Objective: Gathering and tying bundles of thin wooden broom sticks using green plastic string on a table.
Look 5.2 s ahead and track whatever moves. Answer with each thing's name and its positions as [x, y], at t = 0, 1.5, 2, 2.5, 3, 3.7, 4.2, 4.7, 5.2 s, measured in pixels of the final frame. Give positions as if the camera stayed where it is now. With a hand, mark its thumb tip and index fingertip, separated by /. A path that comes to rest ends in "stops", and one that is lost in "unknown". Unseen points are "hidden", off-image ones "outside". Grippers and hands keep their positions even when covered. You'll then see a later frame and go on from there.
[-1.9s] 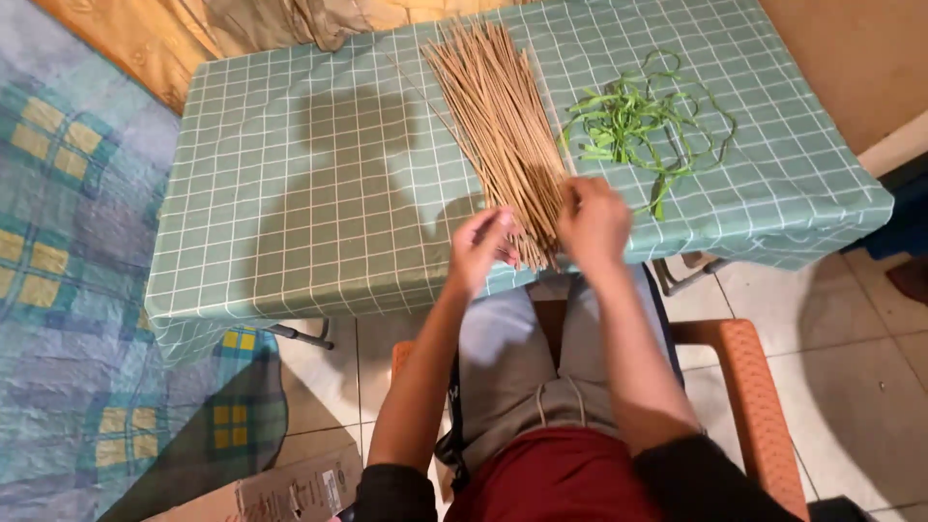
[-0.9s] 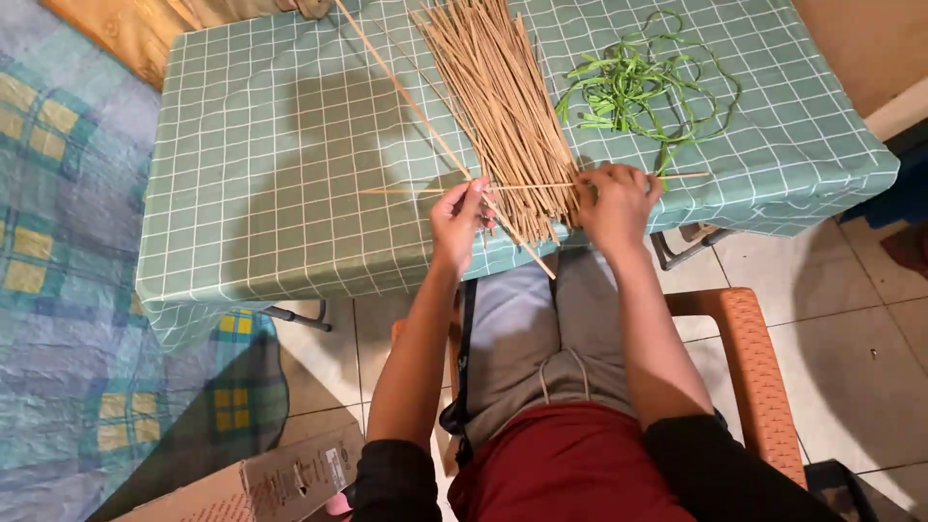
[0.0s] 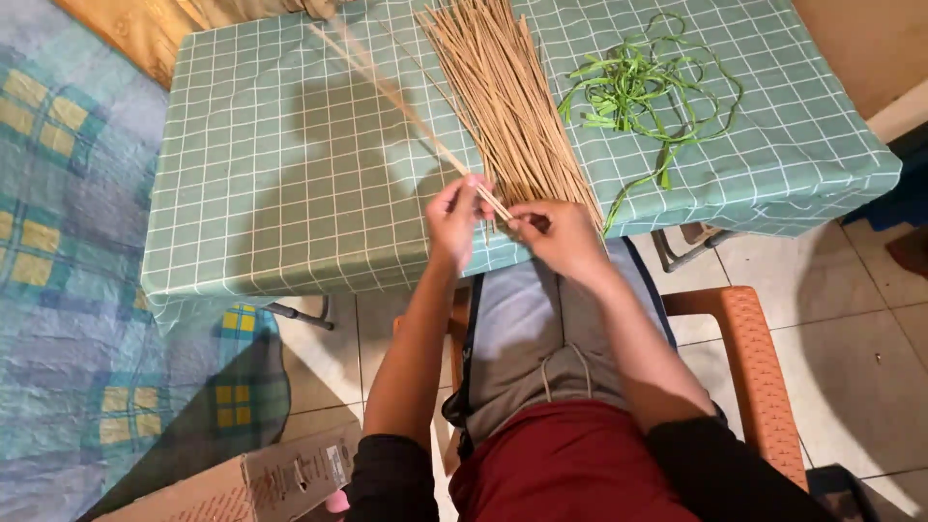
small bundle of thin wooden sticks: [418, 123] [458, 131] [451, 119] [450, 95] [467, 99] [472, 118] [459, 114] [459, 116] [454, 98]
left hand: [473, 178]/[482, 175] [495, 186]/[503, 187] [483, 181]/[496, 186] [462, 176]/[484, 168] [444, 170]/[491, 165] [478, 177]/[499, 170] [485, 183]/[502, 188] [484, 179]/[496, 173] [480, 181]/[489, 164]
right hand: [517, 227]/[507, 216] [524, 248]/[519, 229] [511, 252]/[508, 225] [587, 184]/[591, 178] [624, 165]/[622, 165] [503, 243]/[504, 226] [502, 241]/[501, 230] [502, 245]/[505, 234] [516, 236]/[511, 234]

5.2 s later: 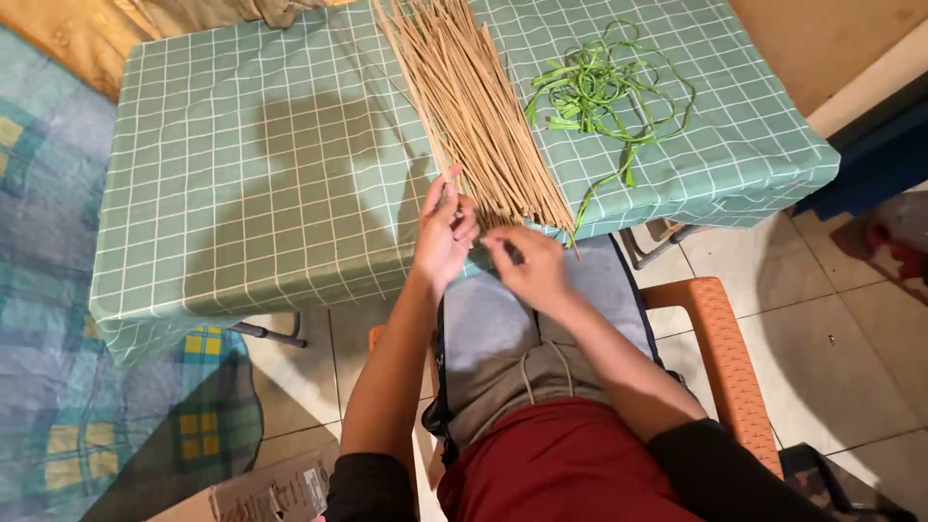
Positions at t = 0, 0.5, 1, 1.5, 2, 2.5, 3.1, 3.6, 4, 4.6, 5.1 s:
small bundle of thin wooden sticks: [420, 104] [434, 109] [435, 109] [433, 109] [425, 109] [443, 115] [441, 116] [445, 103] [429, 103] [442, 107] [413, 111]
left hand: [451, 187]/[459, 169] [455, 186]/[470, 174] [457, 187]/[469, 175] [455, 188]/[466, 175] [451, 185]/[464, 173] [464, 189]/[474, 182] [463, 191]/[478, 191] [455, 188]/[472, 181] [453, 189]/[465, 175] [462, 192]/[484, 184] [431, 186]/[464, 200]
right hand: [490, 241]/[485, 239] [525, 215]/[533, 210] [543, 202]/[542, 213] [543, 204]/[533, 209] [548, 199]/[542, 202] [489, 245]/[489, 250] [486, 247]/[491, 254] [522, 215]/[538, 209] [538, 211]/[541, 184] [489, 246]/[484, 222] [481, 266]/[492, 259]

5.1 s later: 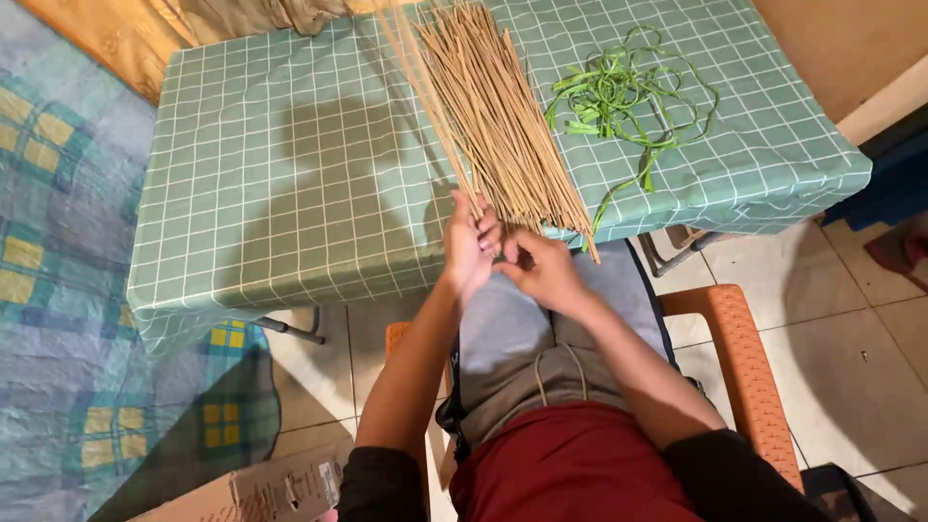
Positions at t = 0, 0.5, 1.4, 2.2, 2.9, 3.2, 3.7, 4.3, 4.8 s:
small bundle of thin wooden sticks: [436, 116] [445, 107] [425, 112] [406, 137] [463, 118] [467, 118] [464, 119] [460, 115] [455, 117]
left hand: [452, 189]/[484, 203] [458, 187]/[490, 203] [441, 185]/[483, 188] [457, 187]/[478, 201] [481, 191]/[500, 205] [466, 189]/[506, 198] [467, 186]/[493, 185] stops
right hand: [498, 269]/[510, 261] [521, 221]/[523, 227] [557, 192]/[563, 145] [486, 253]/[480, 211] [508, 261]/[515, 188] [513, 252]/[511, 199] [564, 218]/[569, 194] [556, 206]/[564, 178] [528, 228]/[527, 199]

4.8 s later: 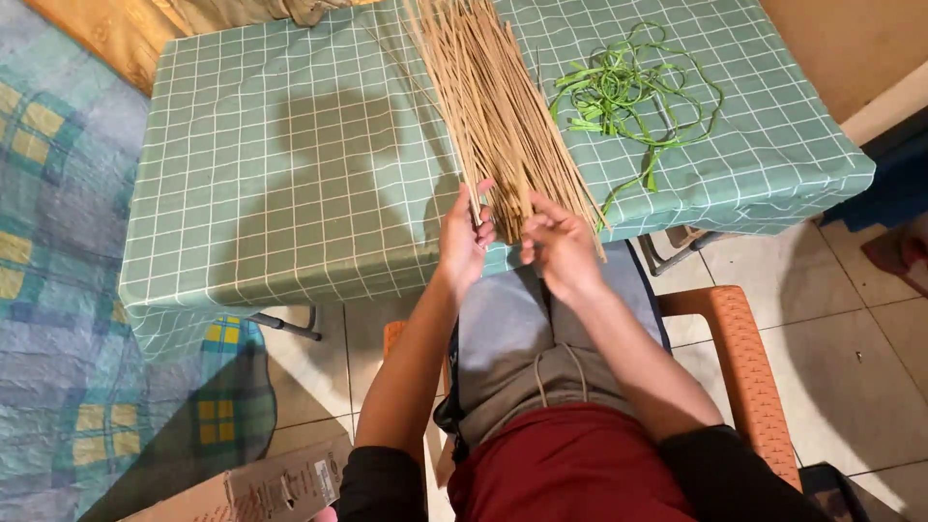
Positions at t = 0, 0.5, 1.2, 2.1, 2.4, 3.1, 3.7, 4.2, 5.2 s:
small bundle of thin wooden sticks: [457, 110] [470, 114] [424, 117] [449, 111] [398, 105] [426, 100] [449, 112] [439, 126] [448, 124]
left hand: [463, 184]/[491, 182] [484, 184]/[501, 192] [477, 187]/[489, 198] [474, 179]/[502, 196] [440, 179]/[465, 198] [453, 183]/[475, 205] [468, 179]/[494, 204] [445, 176]/[473, 205] [465, 181]/[489, 205]
right hand: [530, 225]/[530, 195] [511, 240]/[513, 208] [492, 248]/[494, 222] [513, 243]/[522, 229] [567, 217]/[579, 193] [611, 206]/[613, 160] [492, 253]/[495, 238] [491, 273]/[505, 238] [501, 242]/[525, 251]

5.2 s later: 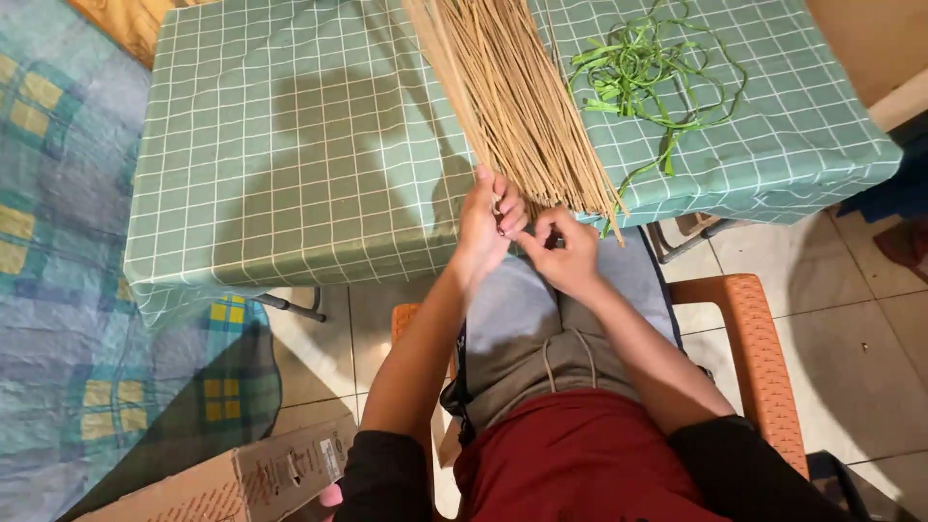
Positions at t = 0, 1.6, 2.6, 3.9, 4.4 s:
small bundle of thin wooden sticks: [461, 104] [460, 88] [445, 66] [424, 85] [435, 95]
left hand: [478, 165]/[501, 190] [493, 175]/[506, 194] [487, 169]/[500, 179] [453, 163]/[486, 178] [457, 157]/[478, 179]

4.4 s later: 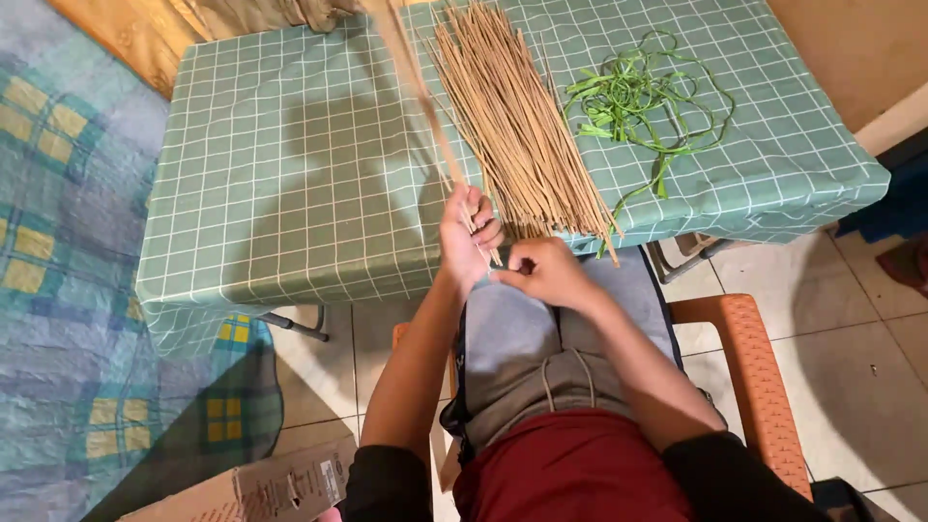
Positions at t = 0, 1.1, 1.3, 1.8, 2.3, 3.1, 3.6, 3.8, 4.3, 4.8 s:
small bundle of thin wooden sticks: [434, 125] [442, 136] [447, 138] [453, 128] [452, 136] [423, 131] [473, 122] [478, 126] [364, 154] [404, 132]
left hand: [454, 182]/[475, 202] [464, 186]/[470, 186] [471, 186]/[475, 183] [448, 184]/[490, 183] [476, 189]/[481, 188] [446, 184]/[473, 202] [499, 198]/[521, 211] [501, 197]/[520, 204] [405, 156]/[419, 191] [417, 118]/[436, 150]
right hand: [495, 277]/[512, 272] [483, 281]/[496, 283] [491, 286]/[500, 285] [494, 280]/[509, 289] [502, 289]/[520, 299] [498, 261]/[506, 274] [509, 237]/[504, 250] [512, 238]/[505, 249] [505, 263]/[507, 277] [638, 210]/[590, 204]

